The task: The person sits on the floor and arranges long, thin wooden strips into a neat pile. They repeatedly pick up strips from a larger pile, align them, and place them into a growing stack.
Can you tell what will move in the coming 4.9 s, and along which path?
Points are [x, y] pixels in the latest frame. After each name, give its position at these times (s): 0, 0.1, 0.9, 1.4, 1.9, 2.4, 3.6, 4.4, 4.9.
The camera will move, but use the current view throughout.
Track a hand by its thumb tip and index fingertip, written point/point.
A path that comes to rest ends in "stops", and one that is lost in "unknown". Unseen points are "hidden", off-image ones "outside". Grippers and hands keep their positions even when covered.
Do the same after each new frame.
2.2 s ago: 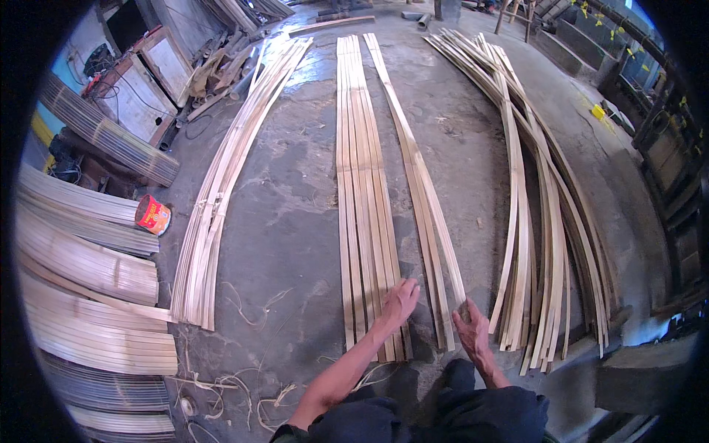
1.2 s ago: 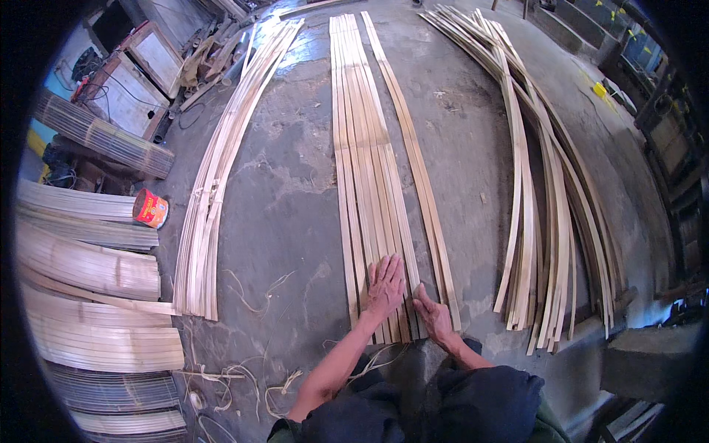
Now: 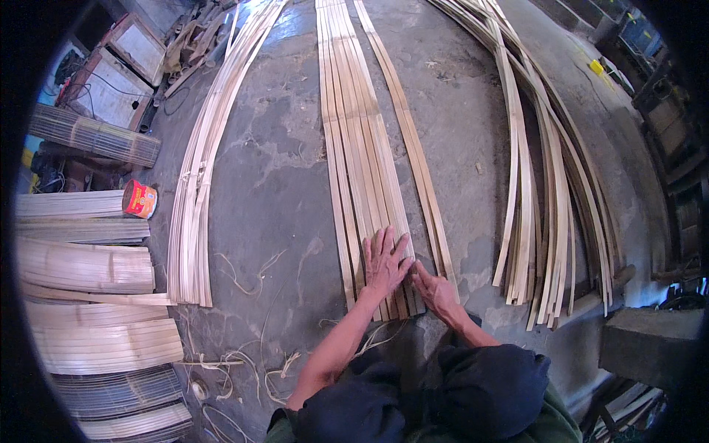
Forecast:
long pale bamboo strip: [390, 155] [375, 145] stops
long tan bamboo strip: [415, 155] [415, 155] [415, 155] [403, 132] [395, 135] [390, 146] [381, 135] [398, 139] [385, 137]
long tan bamboo strip: [423, 155] [423, 155] [423, 155] [405, 130] [381, 140] stops
right hand: [415, 281]/[419, 263] [427, 272]/[433, 249] [434, 276]/[435, 257] [441, 271]/[441, 254] [438, 270]/[445, 249] [424, 272]/[428, 253] [430, 276]/[432, 259] [451, 267]/[459, 249] [431, 275]/[428, 280]

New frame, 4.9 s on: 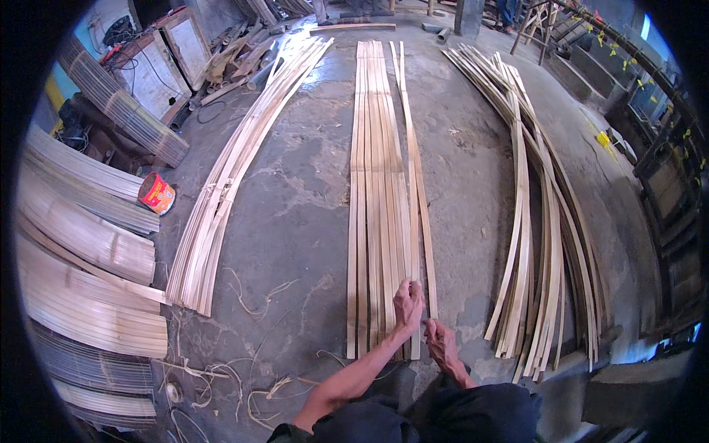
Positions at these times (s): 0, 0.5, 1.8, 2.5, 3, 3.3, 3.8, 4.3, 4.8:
long tan bamboo strip: [413, 194] [340, 170] [379, 186] [388, 198] [392, 202] [391, 204] [390, 214] [386, 228] [387, 228]
left hand: [417, 281]/[419, 288] [344, 259]/[336, 250] [386, 278]/[386, 276] [401, 283]/[398, 287] [409, 293]/[400, 284] [404, 301]/[393, 282] [397, 301]/[389, 286] [393, 298]/[387, 295] [396, 301]/[393, 304]
right hand: [428, 324]/[425, 329] [422, 328]/[420, 327] [410, 333]/[406, 329] [401, 336]/[409, 312] [406, 341]/[413, 318] [404, 341]/[411, 317] [403, 342]/[410, 318] [403, 342]/[410, 318] [419, 328]/[425, 320]

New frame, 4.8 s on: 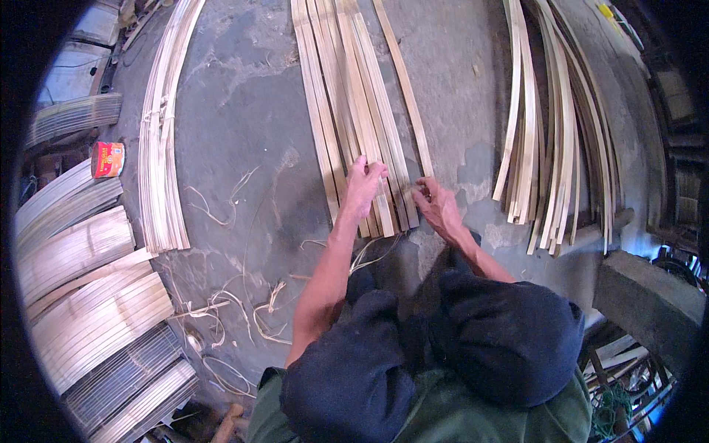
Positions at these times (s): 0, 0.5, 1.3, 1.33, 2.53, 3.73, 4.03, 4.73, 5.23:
long pale bamboo strip: [379, 78] [379, 78] [383, 39] [383, 38] [394, 27] stops
long tan bamboo strip: [353, 78] [363, 57] [356, 35] [358, 34] [352, 31] [355, 41] stops
long tan bamboo strip: [404, 78] [404, 78] [404, 78] [404, 78] [404, 78] [404, 78] [404, 78] [415, 28] [393, 33]
long pale bamboo strip: [371, 78] [371, 78] [373, 39] [374, 38] [384, 25] stops
left hand: [381, 161]/[378, 166] [401, 173]/[386, 167] [404, 173]/[402, 171] [405, 173]/[402, 170] [387, 145]/[395, 154] [388, 170]/[382, 146] stops
right hand: [416, 191]/[421, 181] [408, 210]/[416, 182] [420, 201]/[429, 180] [420, 201]/[429, 181] [403, 206]/[406, 178] [401, 221]/[402, 191] [438, 182]/[443, 165] [454, 165]/[454, 165] [408, 177]/[411, 158]

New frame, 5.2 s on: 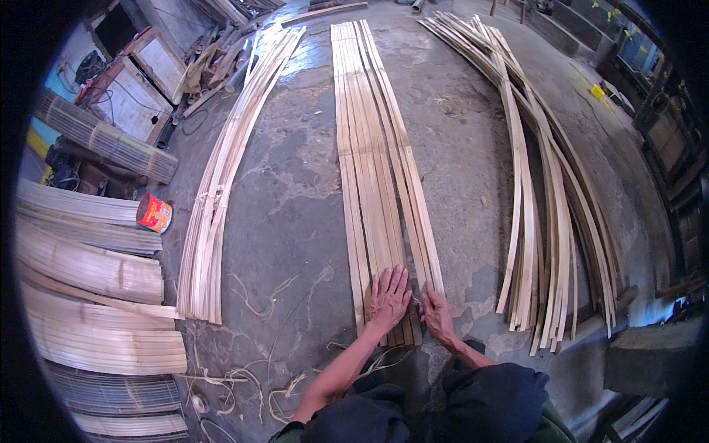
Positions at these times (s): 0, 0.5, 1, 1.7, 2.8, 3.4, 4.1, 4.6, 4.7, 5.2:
long pale bamboo strip: [412, 181] [412, 181] [412, 181] [412, 178] [411, 186] [407, 181] [457, 135] [602, 172] [610, 169] [597, 183]
long tan bamboo strip: [415, 177] [397, 185] stops
left hand: [410, 293]/[405, 271] [407, 290]/[403, 270] [415, 293]/[413, 271] [431, 279]/[427, 272] [421, 298]/[422, 278] [422, 301]/[418, 277] [413, 301]/[409, 278] [408, 301]/[406, 277] stops
right hand: [423, 297]/[426, 281] [418, 310]/[422, 288] [434, 302]/[447, 277] [437, 297]/[445, 281] [438, 298]/[445, 282] [430, 301]/[438, 282] [459, 274]/[468, 261] [564, 272]/[573, 259] [569, 273]/[579, 260] [564, 285]/[572, 277]

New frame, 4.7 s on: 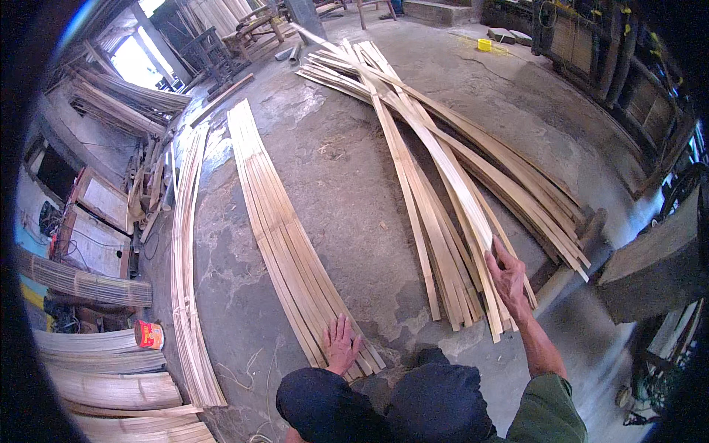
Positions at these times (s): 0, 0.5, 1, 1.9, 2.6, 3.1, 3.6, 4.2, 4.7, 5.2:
long pale bamboo strip: [434, 150] [451, 167] [438, 174] [410, 167] [486, 167] [481, 161] [481, 164] [504, 143] [496, 158] [498, 165]
right hand: [487, 255]/[495, 236] [499, 263]/[507, 249] [476, 283]/[483, 267] [452, 248]/[458, 233] [534, 224]/[536, 214] [540, 223]/[543, 210] [542, 229]/[543, 217] [556, 230]/[559, 217] [549, 232]/[551, 219] [554, 237]/[556, 226]

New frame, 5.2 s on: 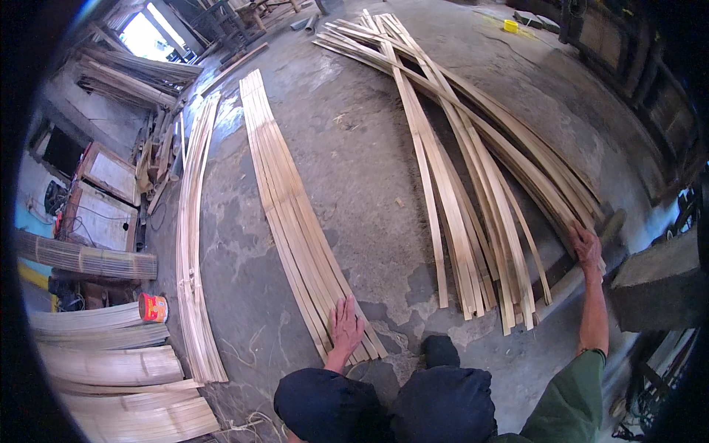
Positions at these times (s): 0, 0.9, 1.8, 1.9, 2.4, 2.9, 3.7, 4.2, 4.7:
long tan bamboo strip: [309, 216] [309, 216] [309, 216] [309, 216] [310, 225] [316, 205] [492, 122] [519, 131] hidden
long pale bamboo strip: [316, 214] [321, 217] [374, 142] [379, 144] [429, 155] hidden hidden hidden hidden
left hand: [361, 320]/[350, 297] [358, 313]/[345, 293] [362, 314]/[341, 297] [363, 314]/[342, 298] [359, 314]/[341, 298] [377, 304]/[362, 287] [374, 333]/[376, 326] [367, 347]/[369, 340] [347, 330]/[339, 321]
right hand: [575, 233]/[578, 221] [370, 304]/[375, 298] [421, 268]/[430, 248] [432, 265]/[440, 242] [451, 253]/[462, 233] [406, 294]/[410, 281] [545, 196]/[548, 182] [564, 181]/[565, 174] [433, 272]/[428, 262]

